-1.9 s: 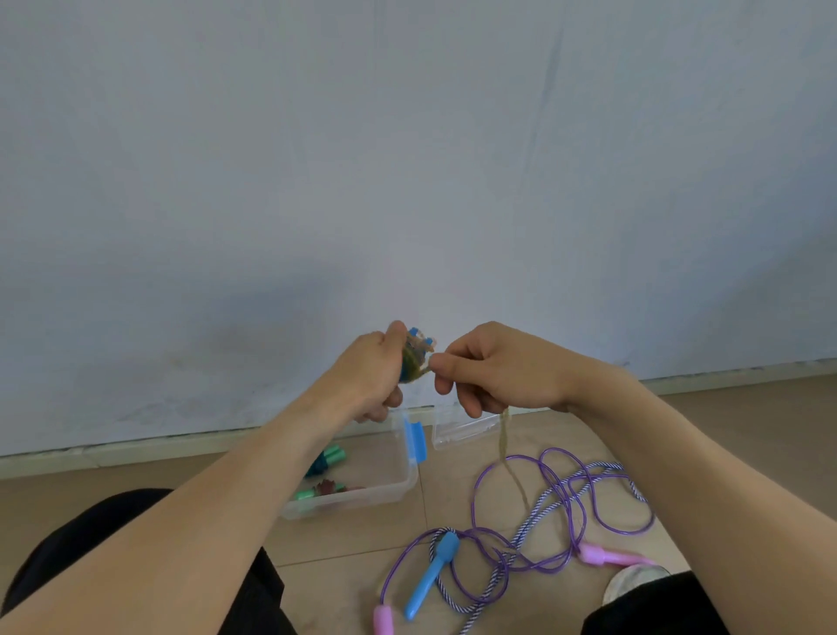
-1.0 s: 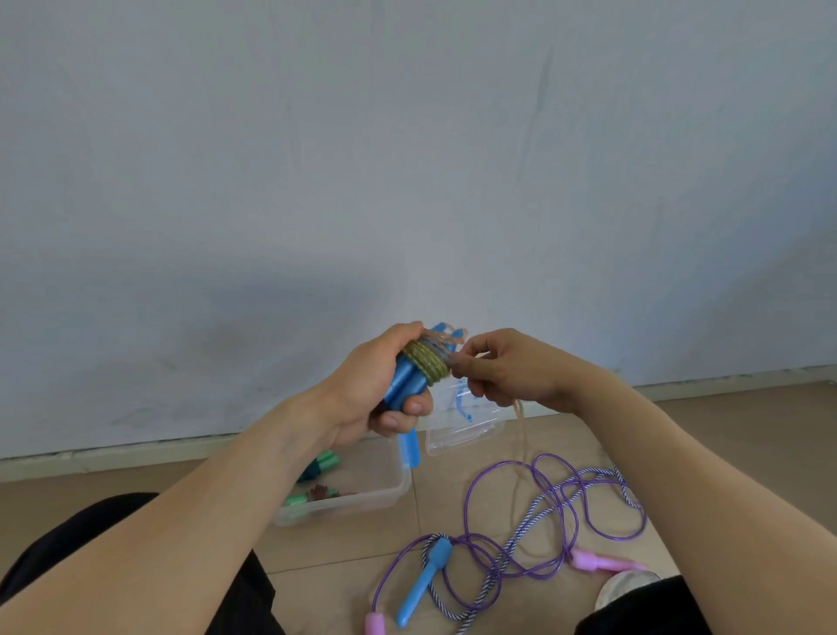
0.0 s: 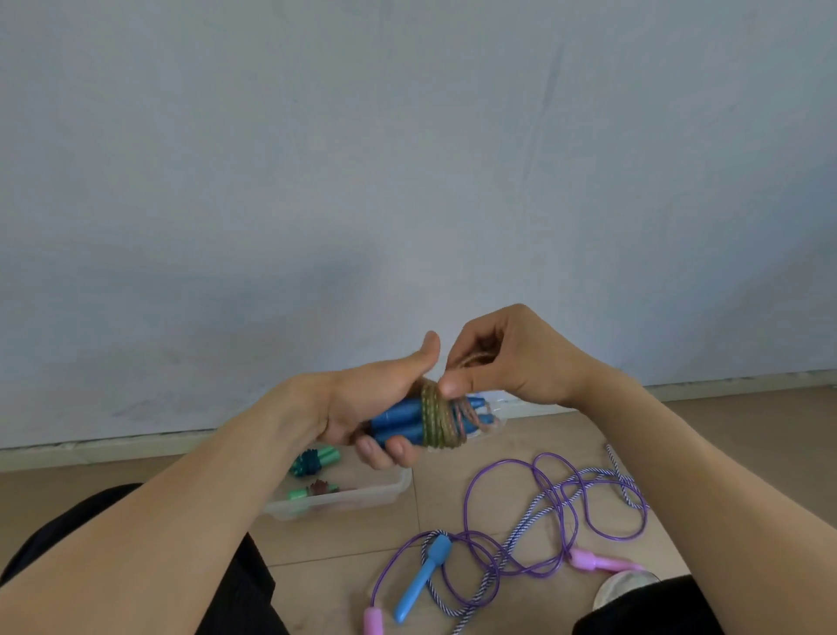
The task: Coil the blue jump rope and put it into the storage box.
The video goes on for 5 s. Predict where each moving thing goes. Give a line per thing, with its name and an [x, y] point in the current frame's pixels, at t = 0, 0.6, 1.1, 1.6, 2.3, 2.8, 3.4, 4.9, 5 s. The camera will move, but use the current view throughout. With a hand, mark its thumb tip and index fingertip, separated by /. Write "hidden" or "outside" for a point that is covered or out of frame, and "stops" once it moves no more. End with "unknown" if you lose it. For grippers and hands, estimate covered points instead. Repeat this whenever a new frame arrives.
multicolored jump rope with blue handles: [437, 418] [425, 342] [410, 360] [460, 436] [423, 333] [434, 362] [407, 329] [409, 326] [414, 327]
left hand: [445, 335]/[460, 438] [423, 305]/[440, 343] [415, 326]/[408, 363] [462, 356]/[478, 463] [423, 292]/[437, 335] [446, 323]/[451, 359] [436, 309]/[433, 323] [434, 300]/[432, 318] [440, 303]/[438, 321]
right hand: [437, 387]/[450, 375] [450, 334]/[448, 363] [437, 347]/[451, 360] [437, 353]/[452, 370] [449, 311]/[454, 341] [460, 350]/[457, 373] [453, 333]/[443, 320] [466, 293]/[441, 297] [461, 292]/[435, 285]

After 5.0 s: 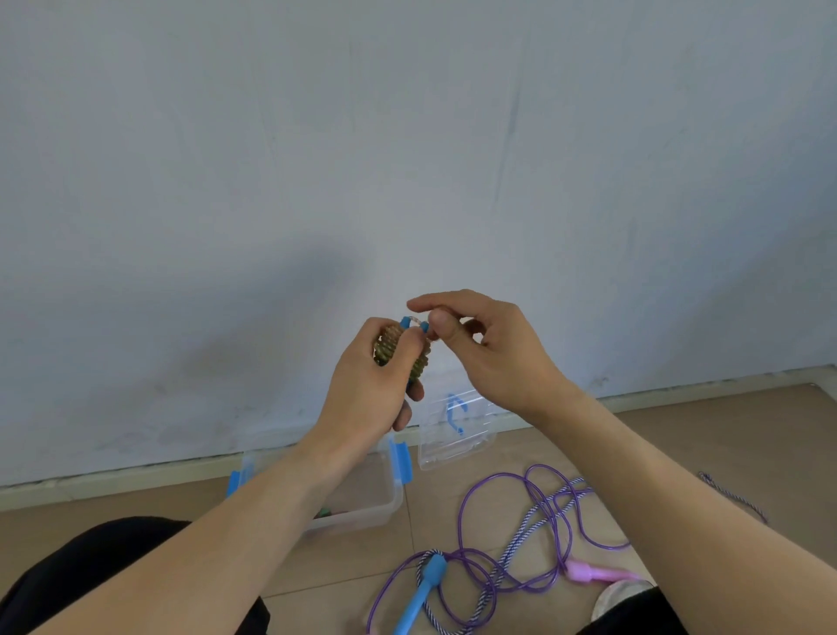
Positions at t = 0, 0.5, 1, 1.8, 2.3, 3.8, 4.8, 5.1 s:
multicolored jump rope with blue handles: [394, 347] [395, 358] [415, 370] [398, 355] [413, 367] [403, 357] [401, 349] [407, 358]
left hand: [417, 323]/[417, 340] [394, 318]/[406, 340] [415, 327]/[423, 348] [429, 346]/[422, 341] [446, 366]/[432, 349] [439, 358]/[417, 342] [436, 355]/[402, 331] [438, 370]/[408, 339]
right hand: [437, 312]/[412, 305] [419, 343]/[419, 300] [428, 322]/[414, 303] [429, 330]/[427, 335] [438, 349]/[448, 349] [431, 345]/[448, 337] [442, 337]/[491, 349] [442, 345]/[440, 330]

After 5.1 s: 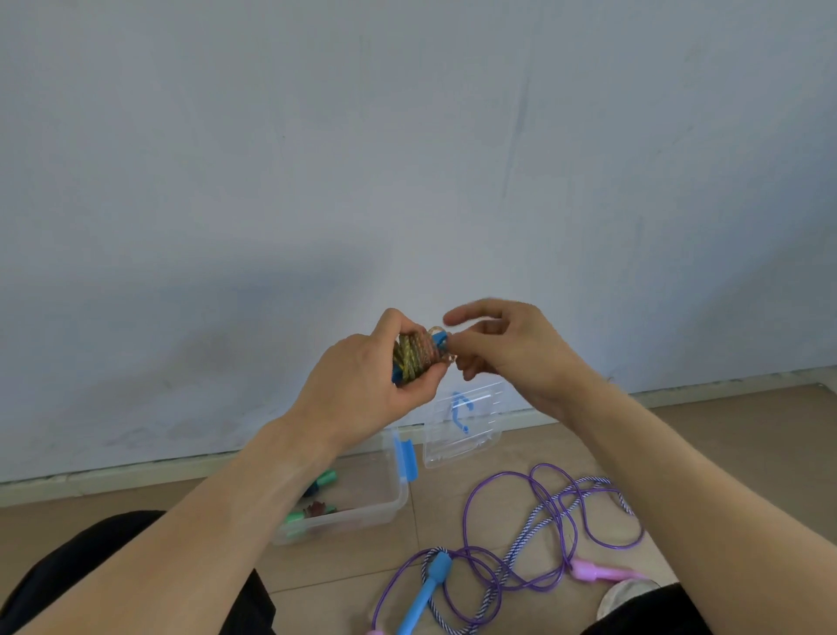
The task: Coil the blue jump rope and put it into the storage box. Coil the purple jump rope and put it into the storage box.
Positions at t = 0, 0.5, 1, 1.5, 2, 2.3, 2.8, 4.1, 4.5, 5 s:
multicolored jump rope with blue handles: [415, 355] [443, 391] [419, 423] [408, 402] [440, 435] [401, 444] [345, 461] [297, 499] stops
left hand: [446, 367]/[416, 336] [477, 405]/[450, 387] [459, 355]/[466, 401] [453, 344]/[448, 382] [454, 369]/[466, 402] [434, 378]/[433, 420] [361, 432]/[342, 442] [406, 476]/[398, 484] unknown
right hand: [450, 342]/[447, 327] [462, 366]/[471, 380] [432, 359]/[434, 374] [441, 321]/[428, 344] [437, 330]/[434, 354] [424, 340]/[421, 366] [361, 383]/[364, 396] [429, 468]/[440, 477] [514, 563]/[513, 568] outside

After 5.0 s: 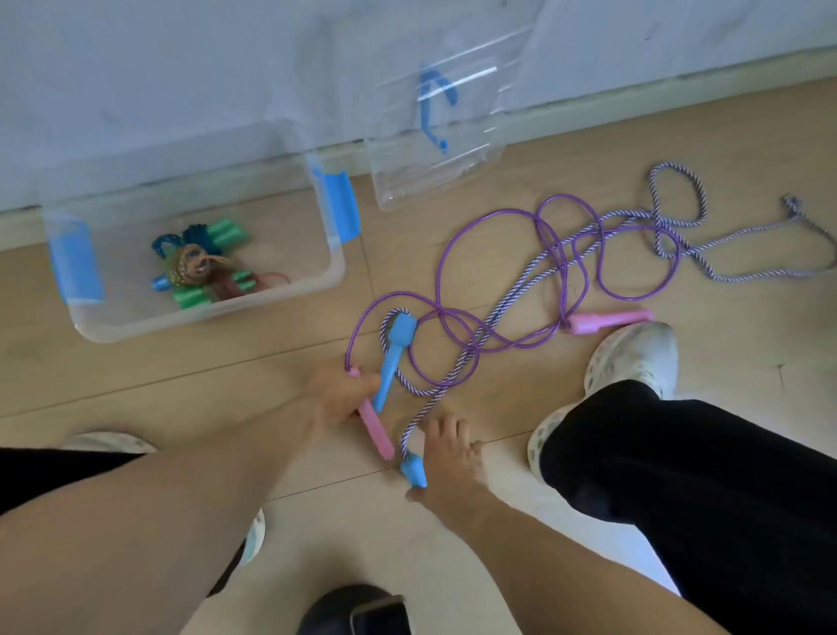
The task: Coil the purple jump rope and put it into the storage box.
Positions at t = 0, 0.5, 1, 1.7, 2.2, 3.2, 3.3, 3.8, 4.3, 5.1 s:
purple jump rope with pink handles: [490, 314] [501, 301] [592, 162] [420, 247] [410, 237] [507, 237] [547, 197] [498, 92] [510, 107] [514, 21]
striped jump rope with light blue handles: [504, 308] [531, 286] [750, 421] [493, 295] [541, 294] stops
left hand: [376, 387]/[365, 387] [368, 329]/[363, 348] unknown
right hand: [409, 488]/[434, 423] [464, 390]/[456, 394] unknown

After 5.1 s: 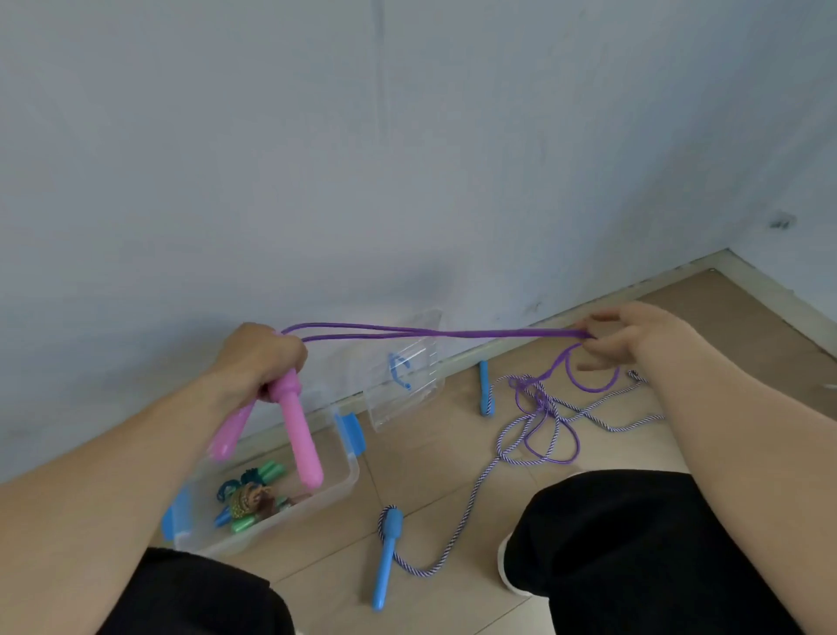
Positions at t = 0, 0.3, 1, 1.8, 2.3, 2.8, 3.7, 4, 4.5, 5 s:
purple jump rope with pink handles: [425, 335] [420, 380] [403, 391] [371, 404] [423, 319] [404, 338] [395, 342] [386, 343] [330, 245] [351, 341]
left hand: [286, 367]/[288, 366] [276, 381]/[277, 383] [323, 395]/[325, 388] [383, 315]/[404, 370] [377, 330]/[395, 342] [390, 366]/[414, 376] [390, 338]/[389, 376] [391, 343]/[384, 380] [305, 227]/[316, 263] [334, 379]/[332, 362]
right hand: [590, 332]/[595, 336] [559, 341]/[555, 341] [547, 263]/[571, 242] [327, 326]/[363, 361] [432, 216]/[441, 254] [365, 250]/[386, 284] [376, 266]/[390, 296] [363, 278]/[384, 307] [357, 226]/[331, 226] [355, 376]/[360, 379]

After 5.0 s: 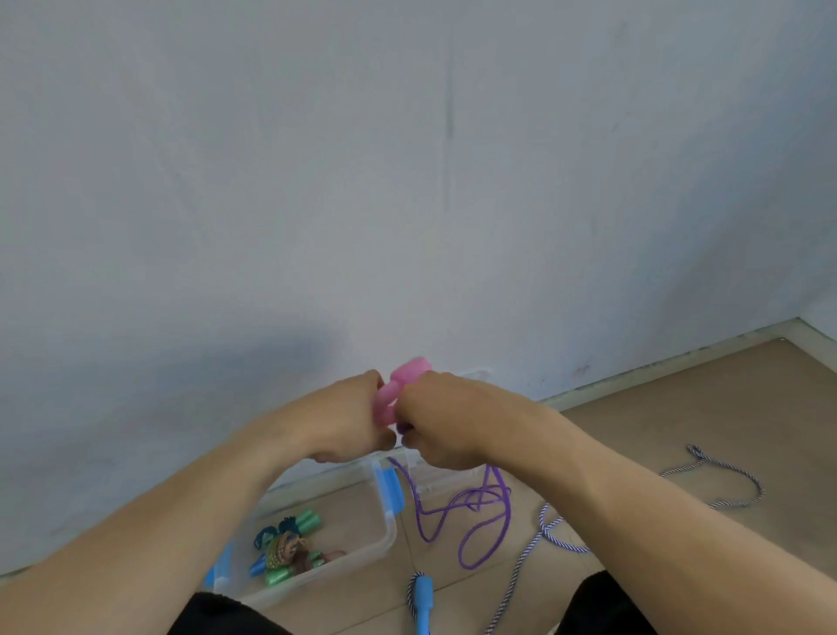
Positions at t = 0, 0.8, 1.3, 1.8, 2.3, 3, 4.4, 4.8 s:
purple jump rope with pink handles: [405, 399] [452, 374] [374, 344] [422, 395] [484, 482] [451, 374] [385, 348] [441, 478]
left hand: [388, 437]/[386, 418] [451, 402]/[465, 403] [382, 376]/[371, 364] [408, 426]/[407, 401] [462, 498]/[455, 483] [428, 337]/[443, 379] [353, 341]/[382, 361] [445, 427]/[430, 502]
right hand: [407, 434]/[412, 438] [460, 358]/[458, 358] [420, 364]/[410, 380] [437, 408]/[469, 418] [446, 429]/[459, 403] [475, 371]/[492, 367] [421, 381]/[432, 415] [424, 436]/[443, 412]

